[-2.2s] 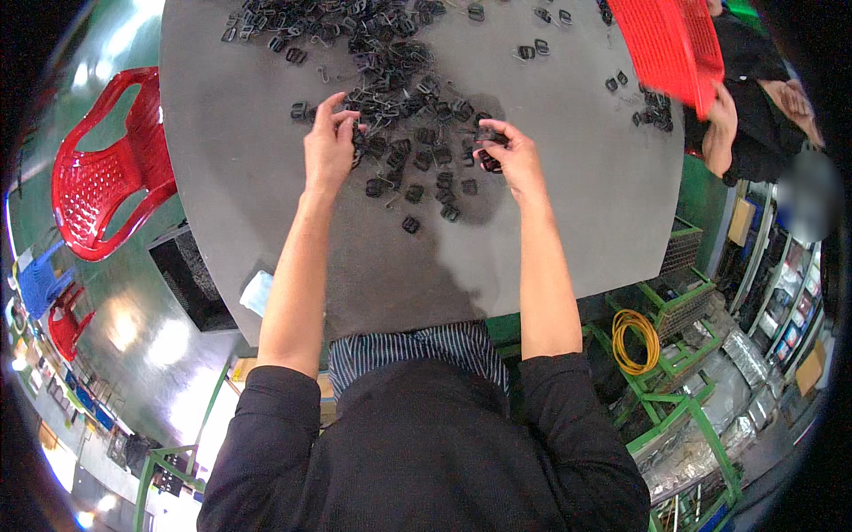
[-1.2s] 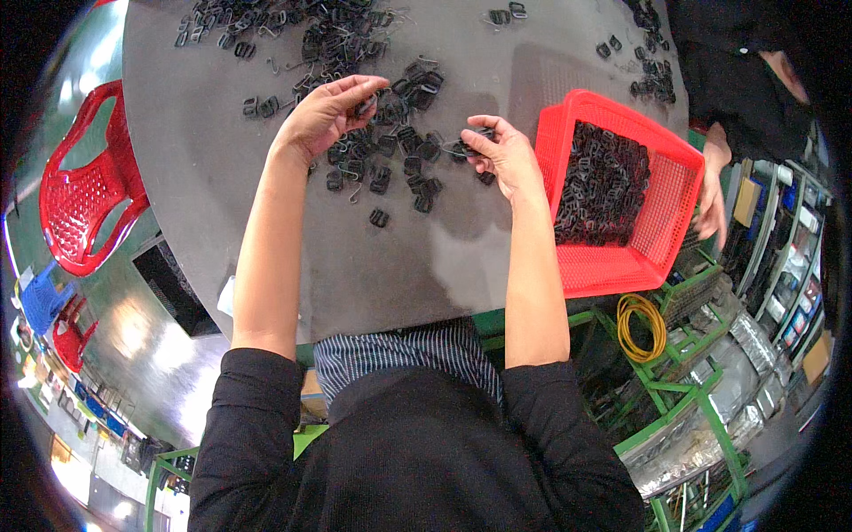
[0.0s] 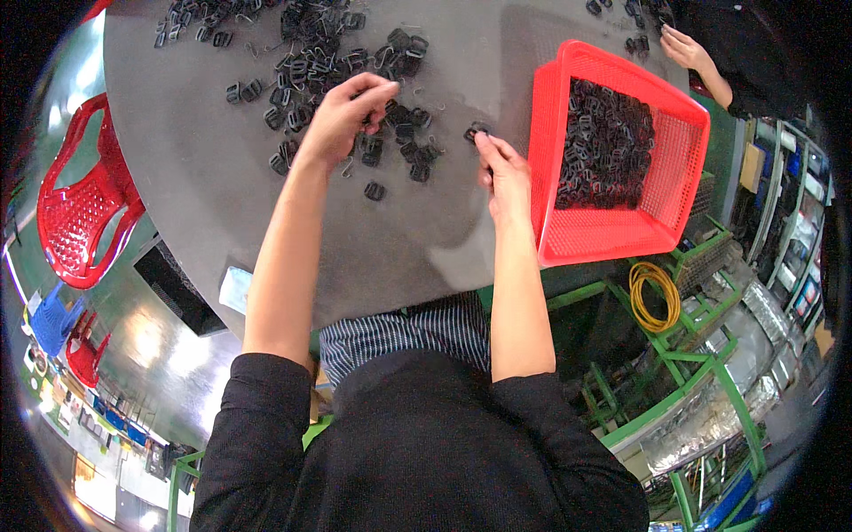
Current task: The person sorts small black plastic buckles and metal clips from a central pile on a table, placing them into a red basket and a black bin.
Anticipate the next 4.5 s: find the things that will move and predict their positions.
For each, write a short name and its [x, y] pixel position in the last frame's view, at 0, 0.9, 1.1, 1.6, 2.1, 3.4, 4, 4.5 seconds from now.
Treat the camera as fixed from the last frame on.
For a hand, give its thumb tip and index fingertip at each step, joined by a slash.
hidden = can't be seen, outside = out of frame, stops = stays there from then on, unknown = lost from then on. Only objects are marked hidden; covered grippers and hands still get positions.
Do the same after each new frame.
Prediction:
red plastic basket: [618, 154] [618, 154] [613, 161] [642, 182] [649, 187] stops
handful of black buckles: [479, 138] [610, 199] hidden hidden hidden hidden hidden hidden
handful of black buckles: hidden hidden hidden hidden hidden [472, 106] [488, 136] [497, 121]
left hand: [399, 93]/[396, 99] [592, 150]/[590, 110] [558, 156]/[539, 103] [601, 204]/[584, 151] [383, 75]/[378, 51] [369, 50]/[375, 29] [404, 107]/[407, 110] [442, 143]/[429, 131]
right hand: [484, 143]/[481, 148] [602, 185]/[617, 182] [616, 219]/[664, 233] [650, 241]/[687, 246] [407, 77]/[401, 35] [468, 108]/[482, 96] [479, 132]/[492, 133] [484, 117]/[496, 119]

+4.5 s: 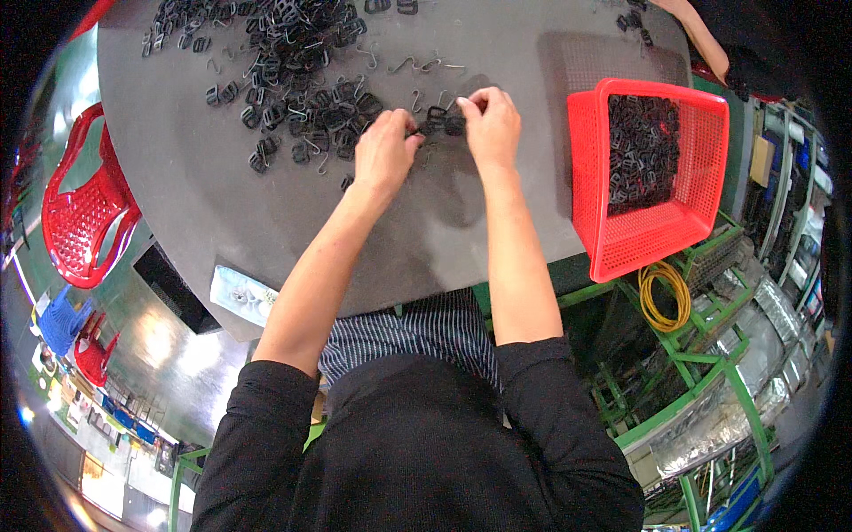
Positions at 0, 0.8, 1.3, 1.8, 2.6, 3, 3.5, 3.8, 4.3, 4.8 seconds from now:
handful of black buckles: [477, 108] [445, 107] [409, 143] [389, 80] [419, 125] [440, 161] [401, 153] [362, 96] [412, 105] hidden
handful of black buckles: [410, 133] [346, 138] [363, 146] [343, 96] [287, 153] [339, 133] [269, 165] [328, 138] [339, 152] [319, 173]
left hand: [419, 133]/[405, 122] [341, 119]/[345, 132] [375, 143]/[365, 141] [352, 89]/[336, 86] [286, 125]/[300, 129] [346, 134]/[330, 128] [273, 138]/[282, 145] [343, 133]/[331, 125] [361, 140]/[341, 135] [333, 149]/[337, 151]
right hand: [462, 104]/[476, 106] [440, 113]/[457, 106] [407, 151]/[418, 136] [388, 81]/[406, 76] [396, 136]/[405, 127] [415, 148]/[417, 150] [382, 159]/[386, 146] [342, 109]/[355, 89] [406, 107]/[414, 97] [552, 145]/[559, 139]

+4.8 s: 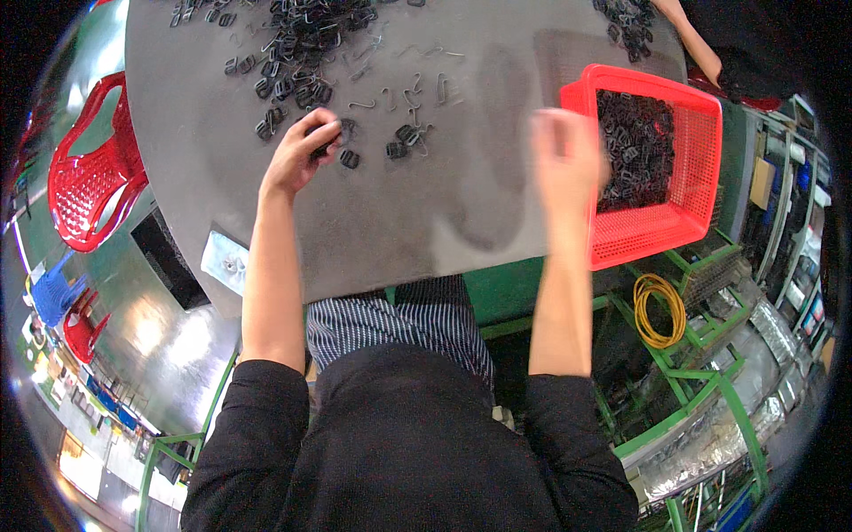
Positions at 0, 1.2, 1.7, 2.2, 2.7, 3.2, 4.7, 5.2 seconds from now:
handful of black buckles: [321, 142] [300, 111] [258, 129] [252, 159] [266, 91] [221, 96] hidden hidden
handful of black buckles: hidden [367, 132] [343, 89] [337, 65] [346, 90] [327, 112] hidden hidden
handful of black buckles: hidden hidden hidden hidden hidden hidden [336, 112] [354, 121]
handful of black buckles: hidden hidden hidden hidden hidden hidden [289, 116] [268, 130]
left hand: [336, 119]/[340, 124] [316, 98]/[300, 102] [263, 97]/[269, 89] [261, 143]/[270, 138] [275, 87]/[261, 88] [226, 86]/[240, 87] [291, 113]/[275, 110] [267, 119]/[270, 117]
right hand: [544, 123]/[552, 119] [357, 139]/[373, 131] [340, 94]/[353, 80] [324, 75]/[342, 64] [329, 69]/[333, 73] [320, 114]/[331, 106] [339, 115]/[348, 107] [334, 118]/[343, 117]

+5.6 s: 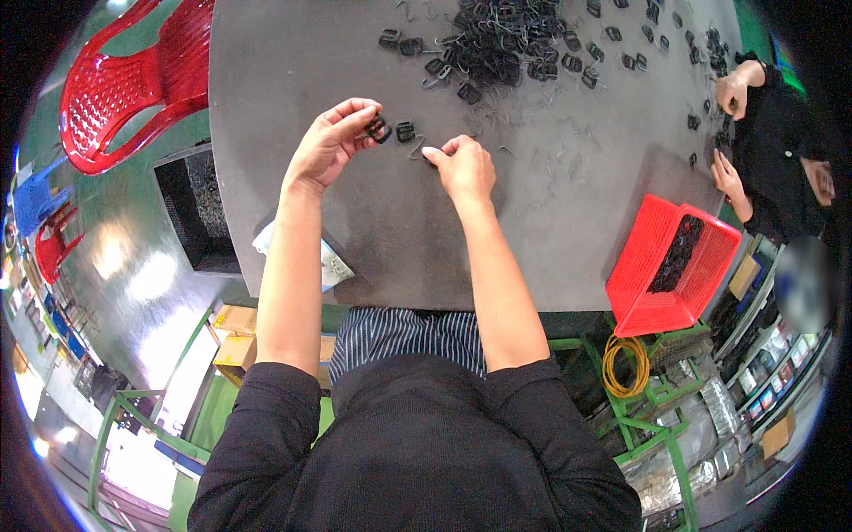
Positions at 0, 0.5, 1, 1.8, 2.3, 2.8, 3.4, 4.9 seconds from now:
handful of black buckles: [434, 157] [446, 49] outside outside [506, 14] outside hidden hidden
handful of black buckles: [377, 129] [405, 131] [386, 44] hidden hidden [358, 27] outside hidden
left hand: [371, 106]/[379, 108] [413, 138]/[397, 126] [388, 35]/[371, 36] outside [370, 35]/[353, 30] [374, 9]/[382, 15] outside [446, 95]/[414, 52]
right hand: [429, 152]/[451, 153] [426, 58]/[448, 48] outside outside outside outside outside [559, 119]/[585, 60]

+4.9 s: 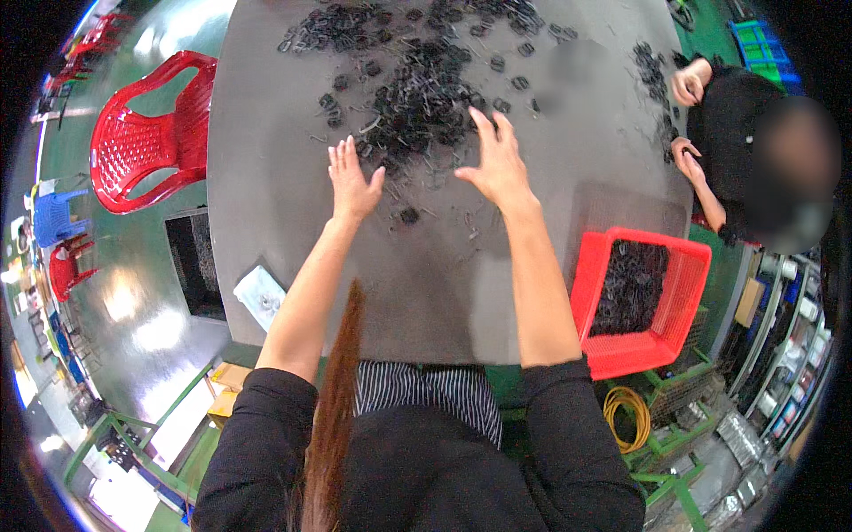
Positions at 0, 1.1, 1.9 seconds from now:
left hand: [380, 170]/[350, 136] [402, 158]/[406, 149] [371, 78]/[359, 74]
right hand: [468, 175]/[481, 115] [458, 137]/[462, 130] [395, 87]/[417, 79]

